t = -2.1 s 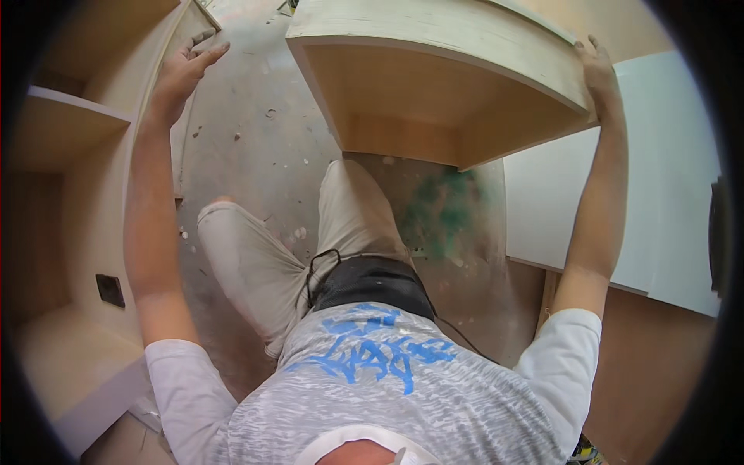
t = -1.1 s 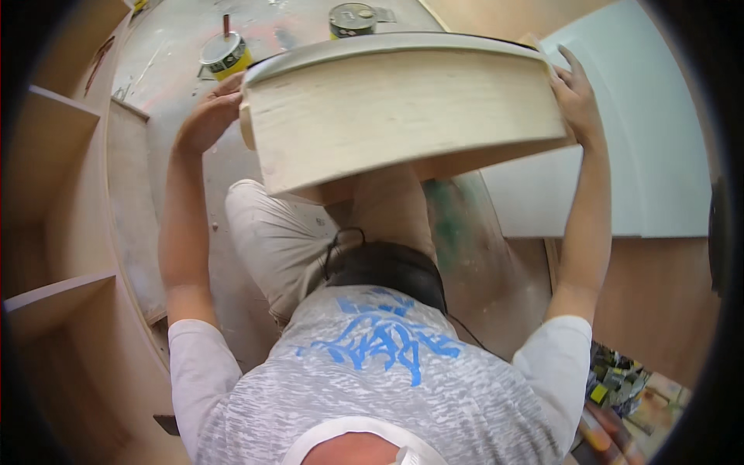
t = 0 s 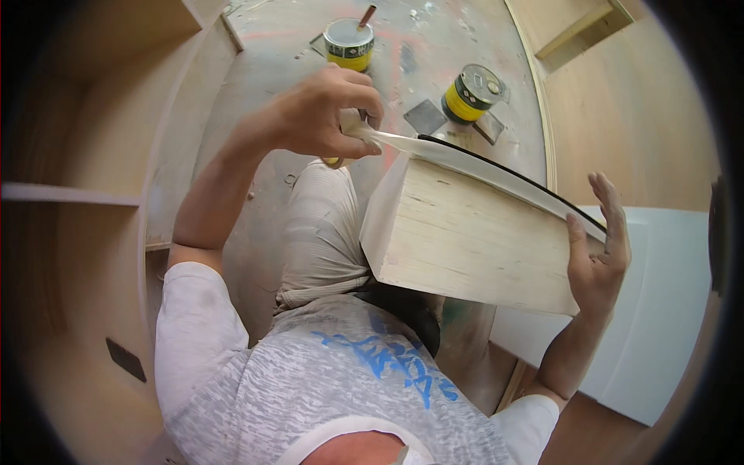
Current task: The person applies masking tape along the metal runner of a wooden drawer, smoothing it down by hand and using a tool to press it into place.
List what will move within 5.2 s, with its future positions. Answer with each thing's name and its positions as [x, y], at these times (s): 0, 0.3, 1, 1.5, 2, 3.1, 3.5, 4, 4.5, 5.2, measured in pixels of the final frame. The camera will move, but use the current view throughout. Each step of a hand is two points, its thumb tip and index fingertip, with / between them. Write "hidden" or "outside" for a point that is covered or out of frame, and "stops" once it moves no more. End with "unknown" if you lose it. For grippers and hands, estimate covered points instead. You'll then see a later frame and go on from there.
wooden drawer with metal runner: [477, 230] [471, 235] [473, 239] [473, 239] [478, 237] [486, 246] [472, 248] [478, 265] [456, 251] [456, 230]
roll of masking tape: [343, 137] [358, 125] [392, 101] [405, 101] [447, 127] [456, 122] [380, 102] [362, 169] [332, 164] hidden
left hand: [363, 142]/[372, 119] [363, 137]/[378, 100] [409, 61]/[423, 53] [387, 167]/[381, 102] [387, 184]/[379, 119] [391, 192]/[393, 98] [382, 195]/[366, 86] [372, 125]/[375, 138] [370, 130]/[357, 151] [573, 202]/[595, 238]
right hand: [582, 216]/[606, 177] [511, 177]/[514, 130] [391, 60]/outside [449, 68]/[433, 51] [489, 100]/[489, 98] [492, 155]/[514, 119] [433, 136]/[454, 114] [440, 160]/[447, 129] [433, 380]/[442, 372] [391, 263]/[362, 259]

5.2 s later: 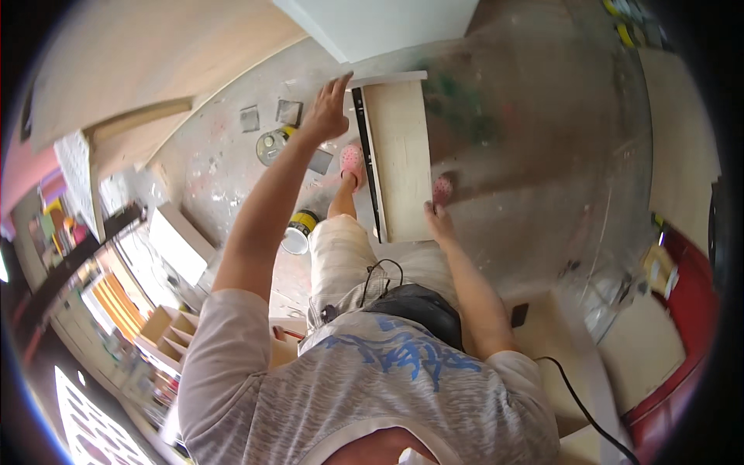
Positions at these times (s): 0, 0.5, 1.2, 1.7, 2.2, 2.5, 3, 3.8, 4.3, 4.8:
wooden drawer with metal runner: [393, 157] [418, 130] [445, 133] [430, 128] [425, 128] [429, 128] [429, 130] [428, 130] [441, 130] [446, 134]
roll of masking tape: hidden hidden [468, 203] [475, 224] [519, 237] [515, 235] [518, 238] [507, 230] [500, 230] [495, 228]
left hand: [337, 112]/[347, 74] [338, 111]/[340, 68] [402, 150]/[427, 137] [379, 127]/[398, 108] [350, 116]/[365, 98] [351, 115]/[365, 99] [371, 126]/[383, 112] [375, 129]/[388, 117] [418, 161]/[435, 153] [454, 196]/[470, 188]
right hand: [426, 199]/[429, 204] [481, 158]/[490, 154] [451, 202]/[483, 199] [480, 221]/[488, 220] [526, 232]/[533, 227] [521, 233]/[528, 227] [513, 239]/[524, 232] [495, 241]/[503, 237] [488, 241]/[496, 237] [482, 238]/[491, 231]

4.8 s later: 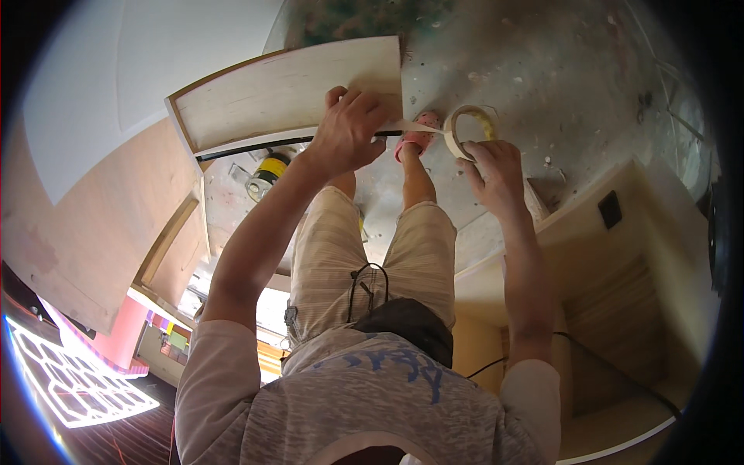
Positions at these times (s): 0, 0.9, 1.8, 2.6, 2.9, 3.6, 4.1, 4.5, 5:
wooden drawer with metal runner: [288, 102] [292, 64] [306, 44] [305, 51] stops
roll of masking tape: [471, 133] [450, 181] [367, 187] [336, 207] [332, 199] [317, 207] [304, 197] [281, 212] [245, 216]
left hand: [381, 139]/[387, 115] [400, 114]/[421, 90] [402, 107]/[414, 75] [333, 147]/[340, 122] [331, 142]/[337, 121] [301, 152]/[314, 141] [316, 184]/[294, 173] [296, 190]/[277, 194] [258, 177]/[244, 180]
right hand: [463, 159]/[467, 142] [428, 183]/[438, 182] [359, 165]/[366, 166] [336, 174]/[334, 172] [432, 118]/[448, 102] [429, 95]/[445, 65] [435, 93]/[454, 63] [438, 94]/[458, 64] [439, 88]/[457, 57]

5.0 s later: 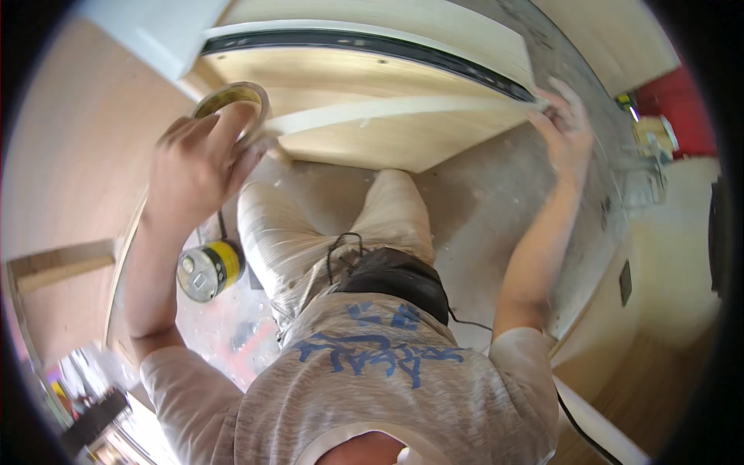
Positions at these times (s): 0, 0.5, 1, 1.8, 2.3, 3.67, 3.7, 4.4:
roll of masking tape: [230, 119] [107, 155] hidden hidden [120, 163] [279, 291] stops
left hand: [261, 141]/[241, 124] [153, 134]/[152, 117] [166, 69]/[168, 65] [185, 70]/[187, 58] [192, 60]/[199, 62] [211, 121]/[175, 94] [203, 107]/[171, 81] [198, 48]/[209, 46]
right hand: [533, 112]/[552, 80] [539, 115]/[555, 85] [463, 76]/[473, 35] [209, 54]/[209, 48] [213, 49]/[208, 52] [216, 49]/[181, 16] [215, 50]/[185, 19] [209, 44]/[217, 34]

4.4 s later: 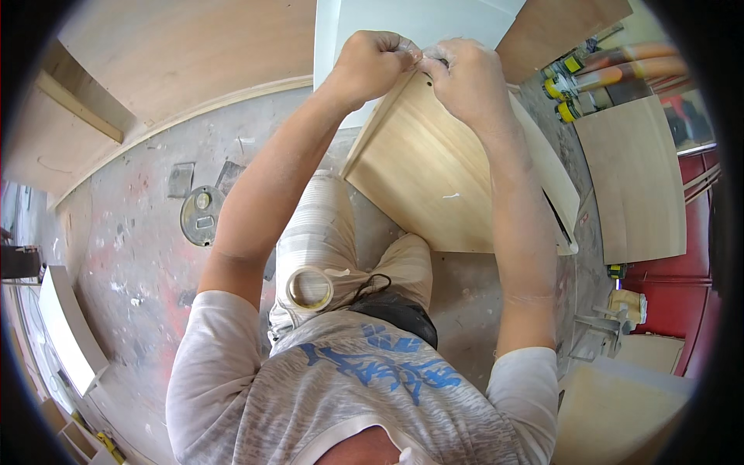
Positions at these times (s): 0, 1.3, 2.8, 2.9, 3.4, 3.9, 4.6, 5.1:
left hand: [412, 53]/[413, 58] [405, 64]/[372, 0] [436, 82]/[483, 36] [463, 114]/[523, 76] [529, 196]/[578, 174] [497, 153]/[553, 122] [486, 145]/[536, 115] [410, 74]/[452, 35]
right hand: [423, 61]/[429, 58] [431, 61]/[427, 49] [560, 241]/[585, 226] [557, 236]/[582, 219] [545, 219]/[565, 193] [560, 251]/[583, 223] [557, 244]/[575, 217] [558, 248]/[578, 224]

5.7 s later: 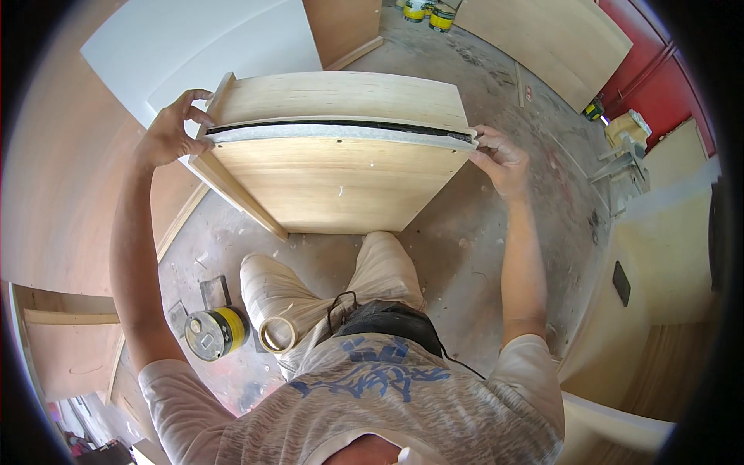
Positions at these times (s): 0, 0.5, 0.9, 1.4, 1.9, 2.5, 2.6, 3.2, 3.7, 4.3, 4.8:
left hand: [202, 142]/[209, 91] [203, 144]/[207, 94] [218, 138]/[228, 83] [337, 139]/[376, 82] [354, 136]/[390, 94] [376, 118]/[397, 83] [355, 117]/[377, 80] [247, 122]/[269, 89] [211, 130]/[230, 106] [242, 131]/[260, 94] [252, 132]/[252, 93]
right hand: [473, 151]/[474, 139] [471, 146]/[470, 135] [467, 145]/[469, 120] [464, 152]/[468, 131] [471, 139]/[467, 133] [455, 131]/[453, 127] [456, 131]/[454, 126] [460, 132]/[460, 125] [459, 130]/[461, 125] [413, 127]/[413, 121] [421, 136]/[422, 127]

